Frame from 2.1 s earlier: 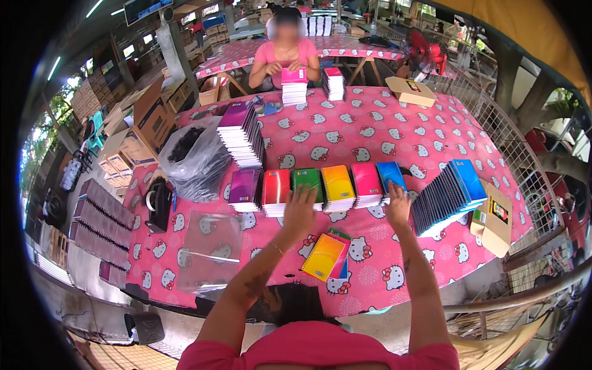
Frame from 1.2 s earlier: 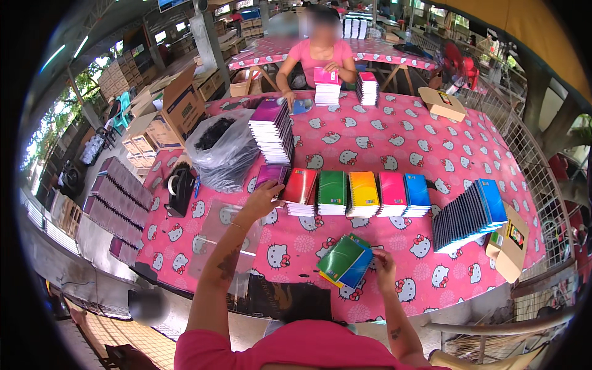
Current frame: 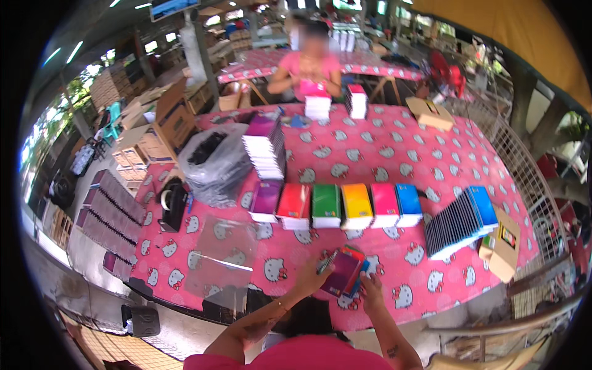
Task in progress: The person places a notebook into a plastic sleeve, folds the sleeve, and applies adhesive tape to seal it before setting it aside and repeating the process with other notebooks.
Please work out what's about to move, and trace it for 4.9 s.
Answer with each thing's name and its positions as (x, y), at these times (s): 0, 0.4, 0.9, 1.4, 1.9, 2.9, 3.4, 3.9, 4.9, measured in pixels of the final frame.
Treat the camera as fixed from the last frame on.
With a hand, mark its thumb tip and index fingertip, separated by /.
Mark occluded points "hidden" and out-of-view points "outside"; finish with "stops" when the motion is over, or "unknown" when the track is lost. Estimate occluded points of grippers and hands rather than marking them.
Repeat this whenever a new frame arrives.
stack of spiral notebooks: (344, 273) (313, 268) (219, 272) (219, 269) (223, 267) (230, 254) (231, 253) (230, 253) (225, 253)
purple spiral notebook: (340, 273) (312, 268) hidden hidden hidden hidden hidden hidden hidden
left hand: (333, 269)/(324, 256) (290, 291)/(288, 267) (222, 288)/(213, 260) (222, 286)/(217, 256) (227, 282)/(219, 255) (210, 239)/(212, 252) (203, 259)/(205, 255) (206, 248)/(214, 250) (200, 283)/(200, 280)
right hand: (364, 274)/(366, 274) (321, 263)/(317, 264) (222, 289)/(236, 257) (216, 283)/(228, 257) (222, 280)/(233, 253) (252, 249)/(253, 255) (259, 263)/(256, 253) (251, 258)/(252, 259) (244, 286)/(245, 280)

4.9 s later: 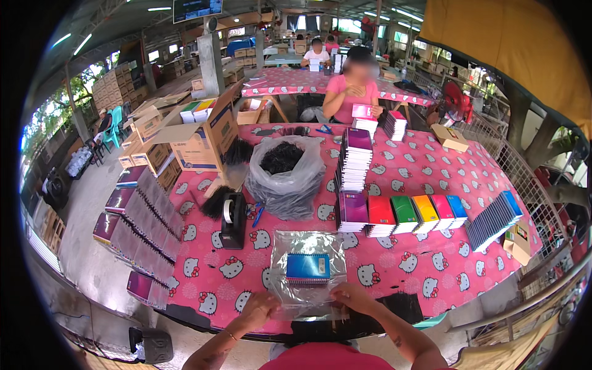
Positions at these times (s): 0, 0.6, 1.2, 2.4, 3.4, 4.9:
clear plastic sleeve: (308, 275) (310, 270) (309, 268) (306, 269) (307, 269) (311, 262)
left hand: (278, 305)/(278, 302) (300, 235)/(298, 235) (306, 246)/(309, 237) (305, 279)/(304, 265) (287, 262)/(286, 266) (225, 230)/(225, 230)
right hand: (335, 299)/(334, 293) (301, 295)/(303, 274) (302, 296)/(300, 275) (316, 280)/(312, 265) (312, 285)/(311, 272) (320, 241)/(313, 228)

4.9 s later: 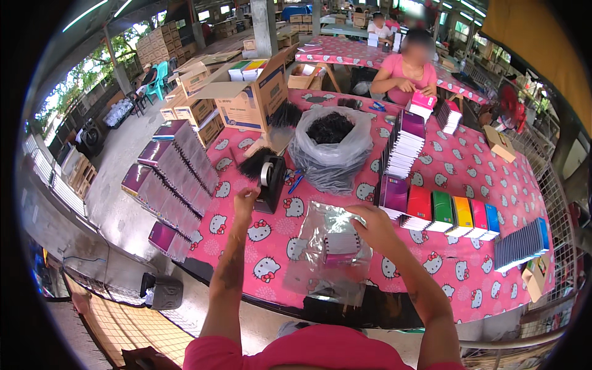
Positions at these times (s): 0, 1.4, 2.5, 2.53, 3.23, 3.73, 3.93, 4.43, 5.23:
clear plastic sleeve: (339, 244) (338, 250) (338, 250) (339, 250) (335, 249) (336, 248) (334, 250) (347, 254) (339, 256)
left hand: (258, 193)/(257, 193) (345, 232)/(337, 202) (333, 244)/(334, 235) (334, 244)/(333, 234) (256, 195)/(255, 194) (300, 212)/(298, 208) (337, 235)/(329, 230) (349, 250)/(347, 226) (256, 195)/(256, 192)
right hand: (352, 223)/(348, 208) (340, 267)/(332, 250) (344, 250)/(342, 234) (344, 249)/(342, 233) (343, 242)/(350, 223) (344, 242)/(351, 222) (342, 243)/(349, 222) (358, 243)/(361, 237) (343, 264)/(349, 241)

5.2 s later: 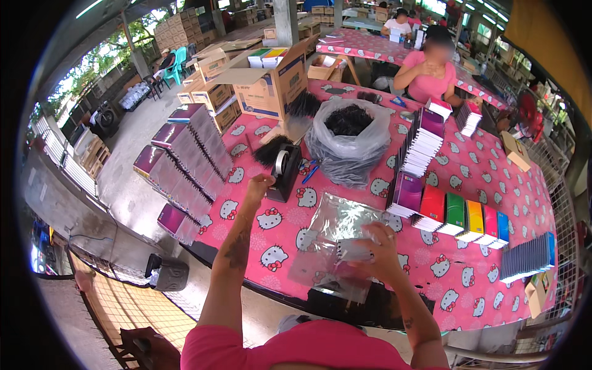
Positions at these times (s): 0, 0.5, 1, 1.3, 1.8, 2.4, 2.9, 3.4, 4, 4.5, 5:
left hand: (272, 182)/(272, 179) (312, 226)/(318, 221) (335, 235)/(340, 232) (325, 238)/(329, 234) (336, 245)/(342, 238) (354, 241)/(362, 228) (342, 238)/(347, 221) (337, 261)/(351, 250) (352, 247)/(351, 230) (278, 179)/(278, 179) (299, 199)/(297, 197)
right hand: (353, 259)/(362, 236) (343, 260)/(348, 246) (373, 250)/(385, 229) (345, 257)/(353, 245) (336, 264)/(340, 245) (355, 267)/(353, 253) (354, 234)/(356, 218) (355, 266)/(353, 254) (357, 253)/(363, 237) (360, 249)/(365, 240) (359, 248)/(364, 238)

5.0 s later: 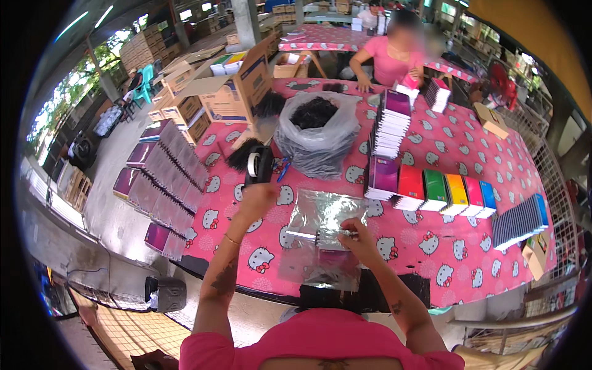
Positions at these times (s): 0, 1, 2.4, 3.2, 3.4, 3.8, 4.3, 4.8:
stack of spiral notebooks: (335, 242) (303, 246) hidden hidden hidden hidden hidden hidden
clear plastic sleeve: (333, 241) (303, 246) hidden hidden hidden hidden hidden hidden
blue spiral notebook: hidden hidden (504, 193) (491, 250) (491, 250) (491, 250) hidden hidden
pink spiral notebook: (474, 191) (474, 191) (487, 188) (472, 237) (472, 237) hidden hidden hidden
yellow spiral notebook: (456, 189) (456, 189) (456, 189) (458, 195) (455, 248) (461, 254) hidden hidden
green spiral notebook: (435, 185) (435, 185) (435, 185) (433, 185) (462, 208) (452, 247) hidden hidden
yellow spiral notebook: hidden hidden hidden hidden (470, 189) (467, 190) (467, 246) hidden
red spiral notebook: hidden hidden (434, 182) (434, 182) (434, 182) (434, 182) (459, 242) (444, 251)
pink spiral notebook: hidden hidden hidden (495, 191) (495, 191) (495, 191) (495, 191) (477, 225)
left hand: (273, 198)/(271, 197) (291, 263)/(278, 239) (466, 212)/(472, 199) (422, 203)/(431, 192) (443, 220)/(456, 210) (430, 232)/(438, 218) (442, 263)/(451, 252) (443, 207)/(446, 196)
right hand: (341, 237)/(344, 226) (324, 258)/(330, 219) (485, 220)/(488, 214) (458, 218)/(459, 207) (460, 245)/(458, 238) (457, 215)/(460, 203) (456, 254)/(458, 244) (461, 241)/(461, 234)

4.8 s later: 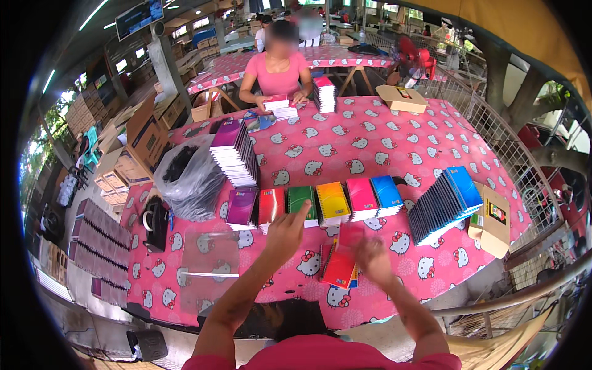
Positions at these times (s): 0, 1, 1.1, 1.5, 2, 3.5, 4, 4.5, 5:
stack of spiral notebooks: (340, 265) (340, 265) (340, 265) (340, 267) (245, 298) (202, 274) (213, 267) stops
pink spiral notebook: (351, 239) (352, 259) (352, 259) hidden hidden hidden hidden hidden hidden
green spiral notebook: (301, 203) (328, 277) (328, 277) hidden hidden hidden hidden hidden hidden
purple spiral notebook: (241, 205) (324, 242) (342, 274) (340, 265) (246, 290) hidden hidden hidden hidden
left hand: (307, 225)/(309, 211) (307, 240)/(312, 231) (334, 265)/(344, 259) (329, 264)/(325, 249) (246, 314)/(241, 295) (193, 265)/(199, 279) (201, 258)/(202, 267) (198, 306)/(200, 302) (185, 290)/(185, 286)
right hand: (361, 252)/(358, 244) (377, 245)/(381, 237) (381, 253)/(377, 250) (344, 256)/(342, 255) (263, 280)/(261, 277) (216, 272)/(221, 272) (225, 265)/(234, 269) (234, 308)/(235, 304) (223, 298)/(224, 288)

